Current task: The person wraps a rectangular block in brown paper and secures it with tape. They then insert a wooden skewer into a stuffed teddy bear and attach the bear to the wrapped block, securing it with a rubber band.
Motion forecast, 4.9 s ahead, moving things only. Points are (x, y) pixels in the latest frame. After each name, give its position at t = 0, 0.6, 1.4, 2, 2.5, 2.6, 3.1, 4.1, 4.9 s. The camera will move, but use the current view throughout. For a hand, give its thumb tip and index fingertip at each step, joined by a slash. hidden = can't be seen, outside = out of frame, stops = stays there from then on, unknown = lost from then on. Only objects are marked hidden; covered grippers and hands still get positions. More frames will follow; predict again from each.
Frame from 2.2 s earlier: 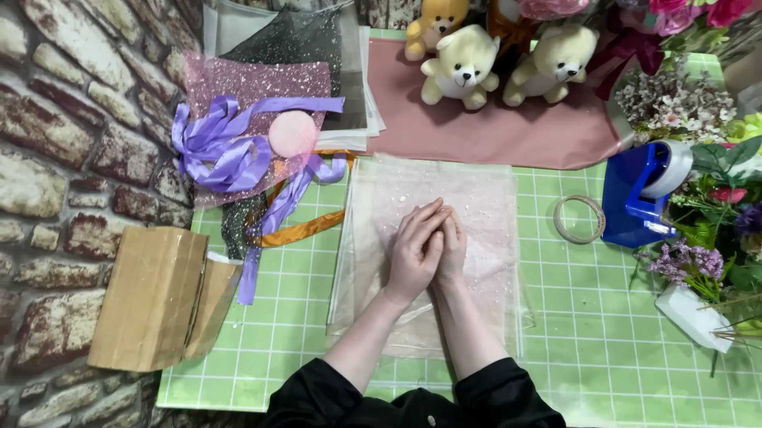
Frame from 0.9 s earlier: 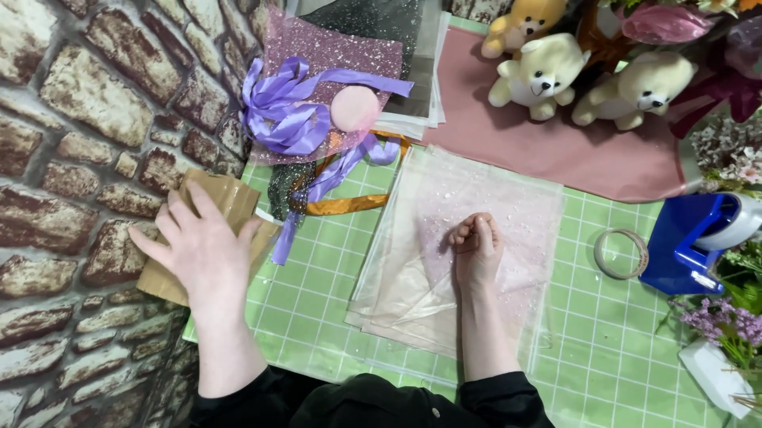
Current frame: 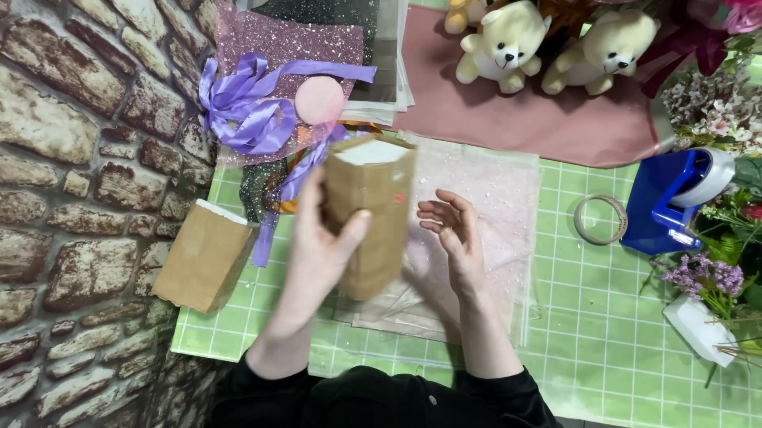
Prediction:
tape-covered cardboard and foam block: (369, 216) (439, 224) (458, 225) (483, 235) (472, 226) (439, 187) (456, 230) (459, 228) (487, 252)
left hand: (379, 216)/(329, 164) (452, 227)/(425, 162) (467, 251)/(461, 172) (445, 279)/(466, 209) (450, 262)/(445, 195) (429, 195)/(406, 173) (467, 239)/(425, 171) (461, 216)/(421, 161) (497, 271)/(450, 183)
right hand: (441, 231)/(443, 192) (466, 237)/(469, 195) (470, 228)/(475, 202) (506, 244)/(543, 198) (481, 282)/(537, 204) (474, 283)/(528, 199) (479, 257)/(510, 230) (492, 249)/(524, 233) (475, 232)/(521, 213)

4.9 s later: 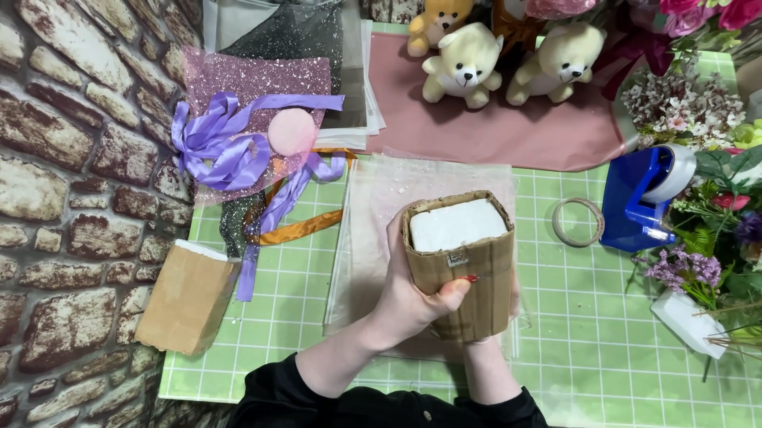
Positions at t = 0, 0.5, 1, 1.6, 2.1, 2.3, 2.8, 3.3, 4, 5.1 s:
tape-covered cardboard and foam block: (462, 265) (472, 272) (465, 239) (422, 228) (425, 223) (424, 222) (424, 222) (422, 225) (405, 205) (439, 243)
left hand: (469, 285)/(417, 202) (477, 292)/(431, 213) (493, 282)/(412, 177) (425, 261)/(464, 202) (437, 251)/(441, 199) (439, 249)/(441, 200) (440, 248)/(441, 200) (440, 252)/(446, 201) (365, 187)/(362, 181) (465, 270)/(393, 195)
right hand: (451, 246)/(493, 222) (441, 238)/(479, 207) (449, 242)/(480, 203) (446, 258)/(486, 201) (458, 245)/(482, 202) (457, 244)/(477, 202) (459, 242)/(477, 204) (459, 243)/(476, 203) (415, 278)/(459, 228) (455, 254)/(448, 225)

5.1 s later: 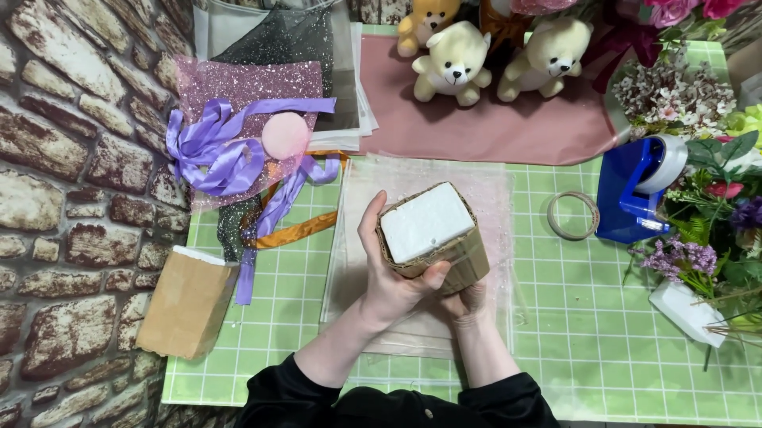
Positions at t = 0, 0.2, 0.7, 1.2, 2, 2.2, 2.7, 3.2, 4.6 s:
tape-covered cardboard and foam block: (433, 241) (444, 246) (448, 235) (457, 248) (411, 229) stops
left hand: (459, 267)/(385, 195) (466, 280)/(392, 201) (462, 267)/(389, 183) (462, 300)/(436, 180) (454, 262)/(456, 216) (451, 254)/(458, 220) (439, 252)/(454, 210) (441, 250)/(444, 223) (456, 243)/(453, 227)
right hand: (450, 252)/(443, 223) (448, 247)/(440, 223) (448, 240)/(440, 224) (480, 284)/(484, 209) (458, 276)/(489, 208) (450, 268)/(501, 207) (446, 248)/(466, 207) (446, 250)/(459, 214) (450, 245)/(466, 200)

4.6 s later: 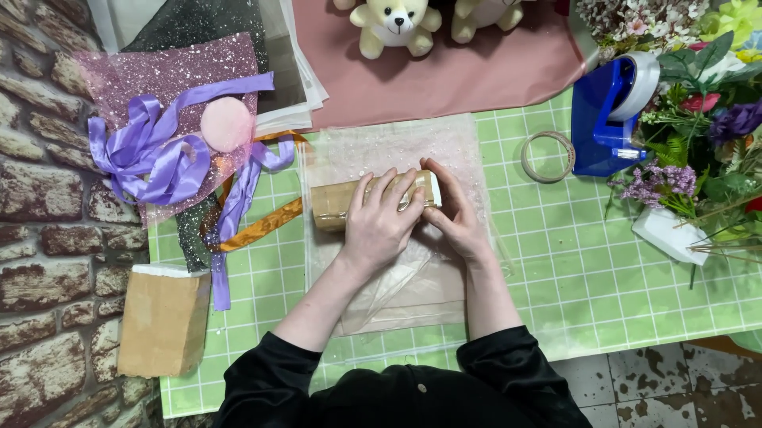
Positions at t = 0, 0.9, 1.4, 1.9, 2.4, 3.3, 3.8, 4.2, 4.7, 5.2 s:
strip of clear tape: hidden hidden hidden hidden (589, 194) (568, 198) (541, 188) (437, 214) (437, 217) (442, 209)
right hand: (422, 212)/(432, 160) (592, 162)/(643, 157) (613, 149)/(630, 151) (623, 130)/(618, 139) (583, 197)/(582, 207) (557, 200)/(559, 202) (544, 194)/(542, 197) (446, 215)/(447, 219) (442, 218)/(447, 225) (446, 213)/(450, 218)

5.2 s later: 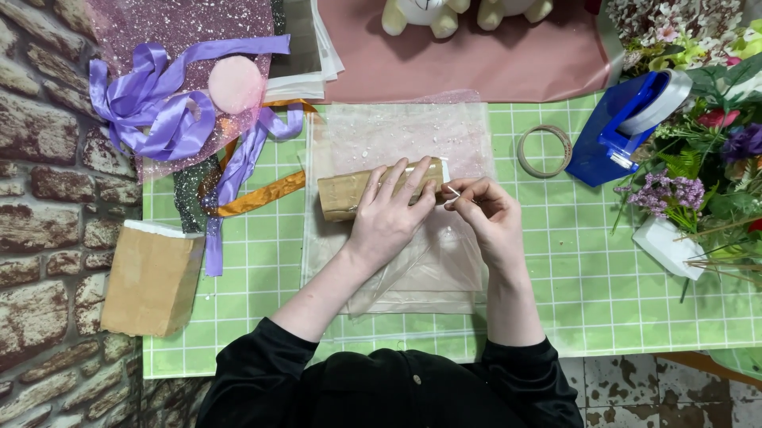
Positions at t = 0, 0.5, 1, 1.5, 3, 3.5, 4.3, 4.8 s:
tape-covered cardboard and foam block: (382, 190) (382, 191) (382, 190) (383, 185) (383, 183) (380, 179) (378, 165) (379, 164)
strip of clear tape: (450, 196) (443, 202) (441, 202) (442, 197) (438, 195) (439, 189) (435, 176) (433, 178)
left hand: (432, 196)/(432, 185) (428, 192)/(430, 188) (433, 191)/(428, 185) (432, 197)/(427, 177) (431, 199)/(428, 176) (433, 192)/(421, 171) (429, 171)/(426, 140) (430, 171)/(427, 140)
right hand: (453, 200)/(457, 207) (449, 200)/(454, 206) (449, 200)/(454, 206) (451, 203)/(452, 205) (435, 199)/(436, 201) (436, 194)/(437, 197) (435, 177)/(445, 183) (430, 181)/(440, 187)

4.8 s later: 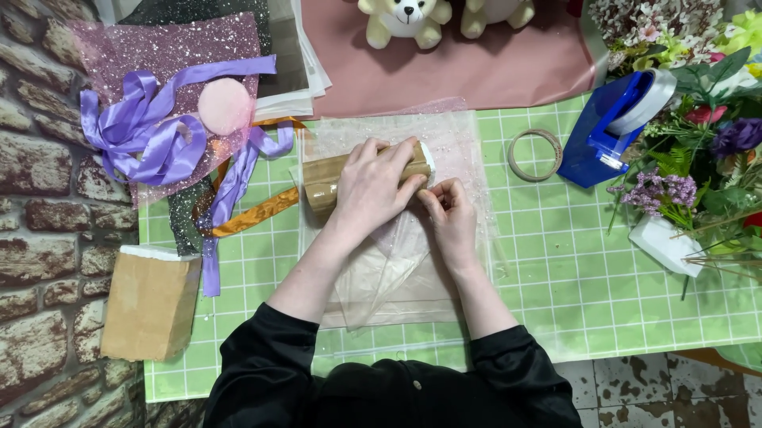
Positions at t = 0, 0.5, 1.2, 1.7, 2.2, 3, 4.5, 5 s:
tape-covered cardboard and foam block: (368, 176) (368, 177) (377, 176) (421, 197) (424, 193) (408, 212) (375, 188) (373, 187)
left hand: (419, 180)/(414, 150) (420, 181)/(414, 155) (402, 211)/(366, 151) (420, 243)/(392, 155) (421, 225)/(392, 159) (439, 202)/(410, 146) (424, 205)/(414, 156) (418, 206)/(414, 157)
right hand: (421, 189)/(431, 195) (419, 194)/(431, 197) (427, 217)/(458, 180) (427, 231)/(465, 156) (435, 224)/(474, 163) (439, 206)/(469, 176) (629, 156)/(619, 187) (630, 177)/(626, 185)

